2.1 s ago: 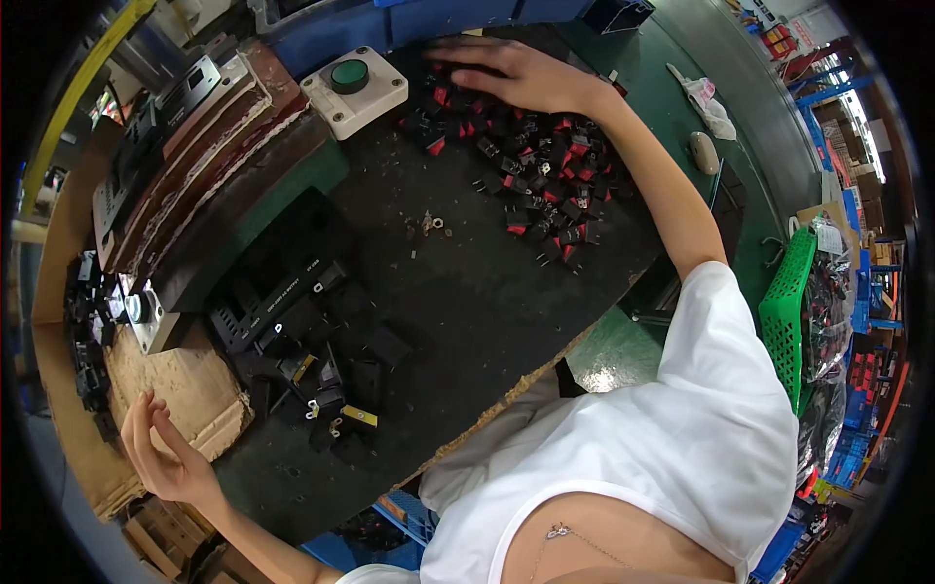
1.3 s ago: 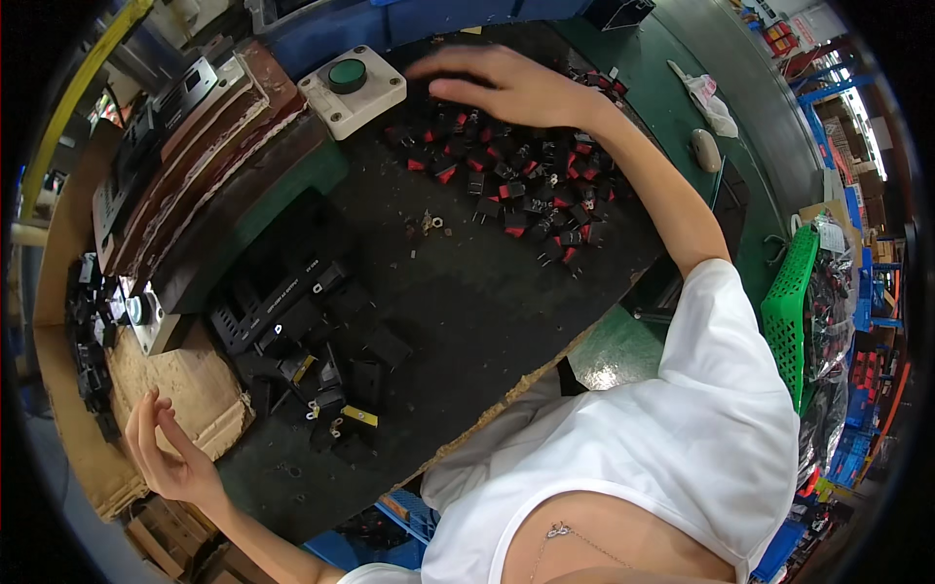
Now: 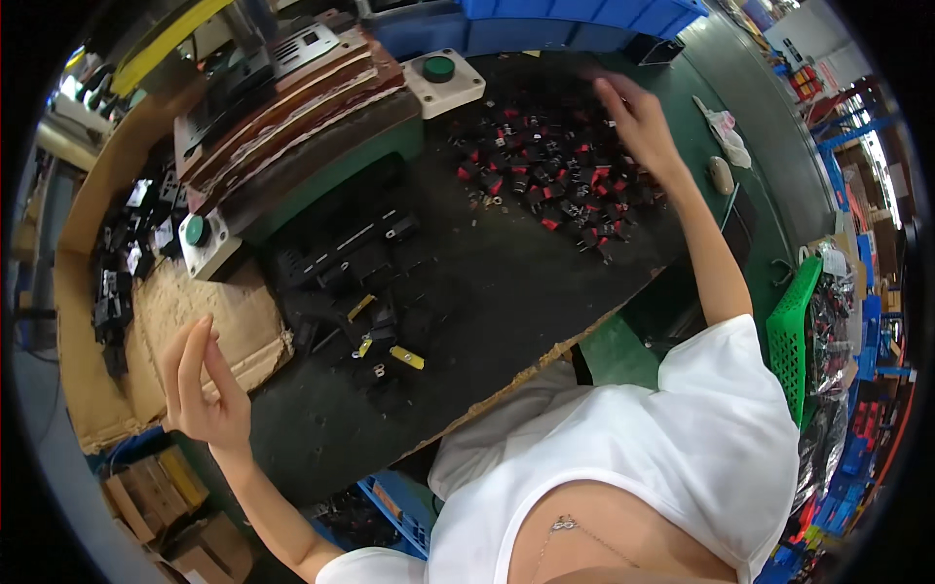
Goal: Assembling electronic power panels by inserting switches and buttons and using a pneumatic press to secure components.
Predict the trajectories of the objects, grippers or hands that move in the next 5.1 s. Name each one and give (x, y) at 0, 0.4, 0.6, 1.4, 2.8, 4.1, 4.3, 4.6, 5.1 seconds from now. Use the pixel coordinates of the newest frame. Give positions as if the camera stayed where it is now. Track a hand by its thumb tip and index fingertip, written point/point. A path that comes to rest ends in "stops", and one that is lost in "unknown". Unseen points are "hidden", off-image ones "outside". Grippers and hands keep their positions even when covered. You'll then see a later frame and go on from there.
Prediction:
narrow black socket insert: hidden hidden hidden hidden (325, 278) (211, 102) stops
left hand: (201, 338)/(200, 316) (211, 330)/(212, 311) (203, 334)/(205, 314) (203, 323)/(202, 303) (338, 287)/(331, 267) (213, 70)/(204, 87) (216, 67)/(209, 78) (214, 71)/(211, 79) (217, 77)/(208, 88)
right hand: (602, 83)/(595, 77) (616, 102)/(619, 91) (641, 90)/(639, 81) (587, 74)/(582, 61) (327, 33)/(317, 19) (466, 82)/(450, 59) stops

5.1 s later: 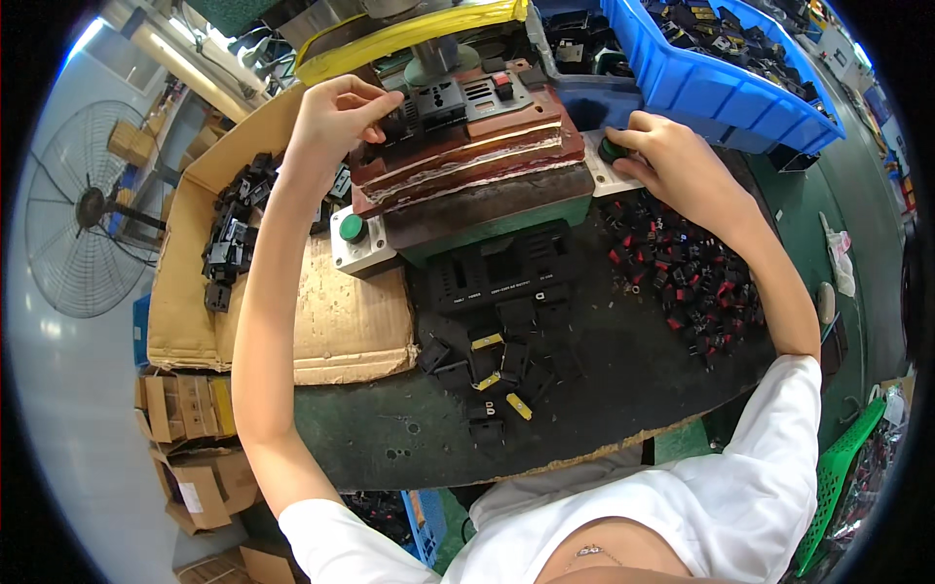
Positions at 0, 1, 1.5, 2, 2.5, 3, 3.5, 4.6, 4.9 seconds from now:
black power faceplate with vents: (447, 108) (447, 108) (447, 108) (447, 108) (447, 108) (428, 113) (423, 306) (461, 320) (451, 318)
red rocker switch: (503, 85) (503, 85) (503, 85) (503, 85) (503, 85) hidden hidden (541, 265) (525, 270)
narrow black socket insert: (392, 120) (398, 120) (398, 120) (398, 120) (398, 120) (401, 115) hidden (405, 328) (389, 328)
left hand: (396, 92)/(385, 98) (360, 234)/(345, 234) (368, 231)/(350, 234) (331, 280)/(316, 256) (389, 329)/(375, 315) (386, 314)/(378, 299) (397, 340)/(398, 282) (404, 338)/(398, 294) (391, 340)/(376, 294)
right hand: (626, 161)/(614, 133) (632, 165)/(631, 149) (632, 168)/(636, 149) (630, 161)/(639, 146) (592, 149)/(616, 141) (444, 130)/(425, 84) (483, 326)/(418, 262) (565, 274)/(541, 257) (567, 276)/(534, 260)

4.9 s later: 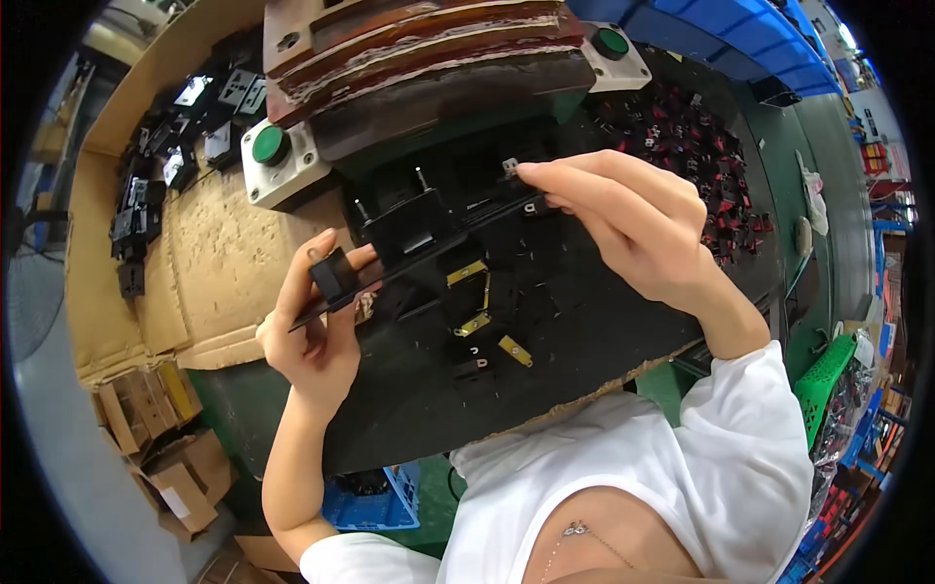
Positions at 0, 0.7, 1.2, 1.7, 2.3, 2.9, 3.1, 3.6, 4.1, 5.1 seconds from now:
black power faceplate with vents: (421, 251) (458, 233) (454, 234) (412, 273) (402, 275) (406, 277) (406, 277) (244, 293) hidden hidden
red rocker switch: (513, 178) (537, 202) (543, 198) (525, 262) (515, 260) (510, 245) (510, 241) (420, 134) hidden hidden
narrow black socket insert: (335, 277) (358, 247) (350, 238) (321, 275) (318, 278) (332, 286) (330, 284) (216, 311) hidden hidden
left hand: (337, 289)/(309, 231) (318, 266)/(330, 203) (269, 285)/(320, 211) (394, 299)/(414, 306) (398, 306)/(402, 300) (409, 306)/(406, 300) (410, 301)/(408, 298) (272, 298)/(319, 331) (253, 491)/(253, 469) (260, 526)/(273, 505)
right hand: (572, 186)/(538, 164) (553, 156)/(524, 171) (556, 157)/(525, 170) (551, 212)/(524, 211) (524, 237)/(521, 223) (523, 209)/(509, 213) (523, 206)/(509, 211) (559, 139)/(529, 141) (564, 105)/(532, 106) (563, 120)/(535, 121)

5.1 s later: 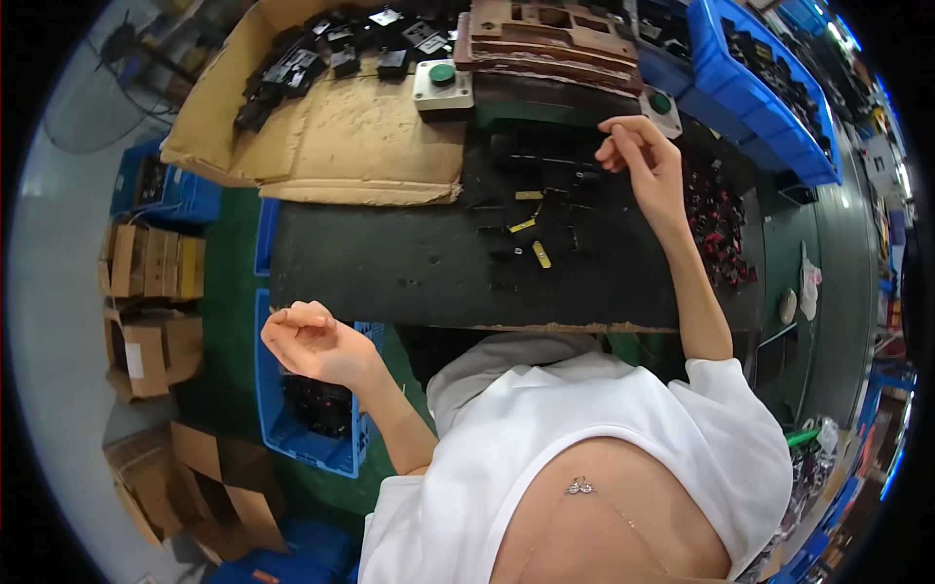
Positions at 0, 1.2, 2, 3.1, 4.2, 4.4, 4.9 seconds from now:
left hand: (265, 326)/(291, 311) (259, 354)/(279, 333) (379, 307)/(372, 309) (422, 298)/(415, 292) (423, 316)/(420, 301) (418, 393)/(434, 367) (383, 76)/(368, 42)
right hand: (615, 130)/(600, 127) (656, 276)/(671, 285) (637, 280)/(653, 276) (623, 333)/(628, 322) (613, 336)/(618, 319) (625, 399)/(616, 387) (561, 156)/(561, 141)

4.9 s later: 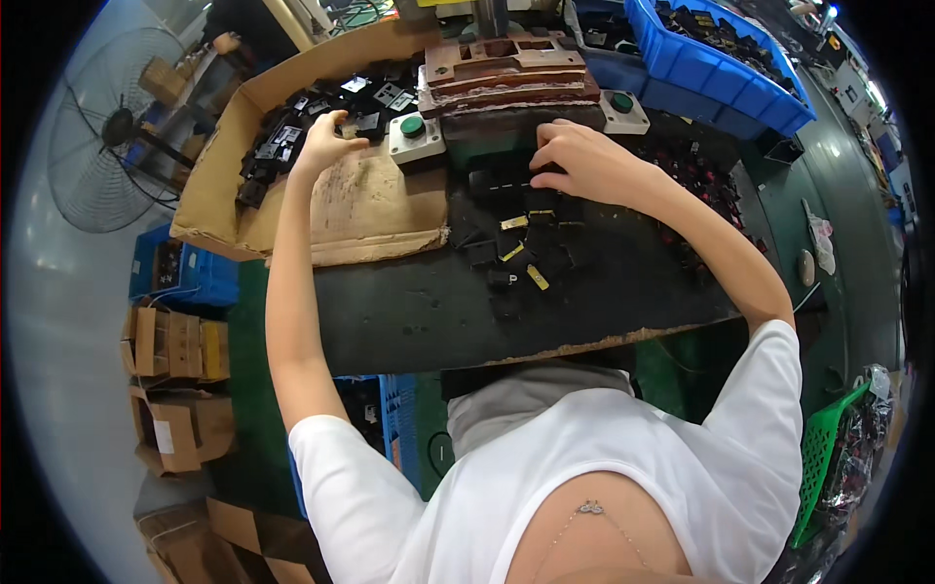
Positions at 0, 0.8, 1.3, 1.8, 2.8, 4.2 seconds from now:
black power faceplate with vents: (523, 172) (524, 158) (491, 59) (508, 53) stops
square black universal socket: (348, 130) (341, 118) (367, 123) (474, 41) (506, 48) (506, 48)
left hand: (368, 140)/(350, 110) (326, 112)/(334, 111) (356, 101)/(373, 104) (471, 46)/(463, 23) (516, 66)/(513, 48) (469, 116)/(482, 101)
right hand: (543, 180)/(540, 165) (542, 158)/(532, 147) (509, 61)/(506, 50) (642, 96)/(633, 87) (658, 146)/(652, 139) (653, 112)/(627, 118)

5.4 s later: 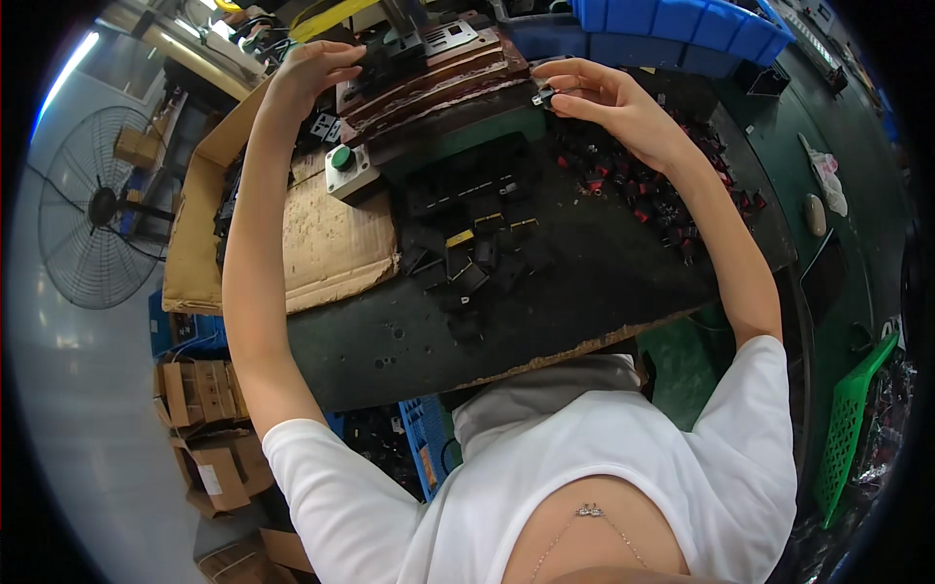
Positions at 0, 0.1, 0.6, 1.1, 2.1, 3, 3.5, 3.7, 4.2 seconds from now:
red rocker switch: (545, 98) (547, 99) (545, 101) (532, 131) (470, 20) (460, 29) stops
left hand: (356, 44)/(359, 46) (363, 47)/(361, 50) (376, 53)/(367, 55) (355, 160)/(342, 139) (364, 178)/(342, 162) (366, 180)/(344, 163) (357, 173)/(345, 159) (341, 173)/(335, 152) (351, 173)/(342, 152)
right hand: (557, 101)/(536, 75) (558, 101)/(537, 76) (554, 105)/(536, 79) (545, 148)/(532, 114) (477, 18)/(480, 14) (578, 80)/(582, 74) (584, 81)/(576, 70) (584, 85)/(572, 67) (589, 70)/(595, 68)

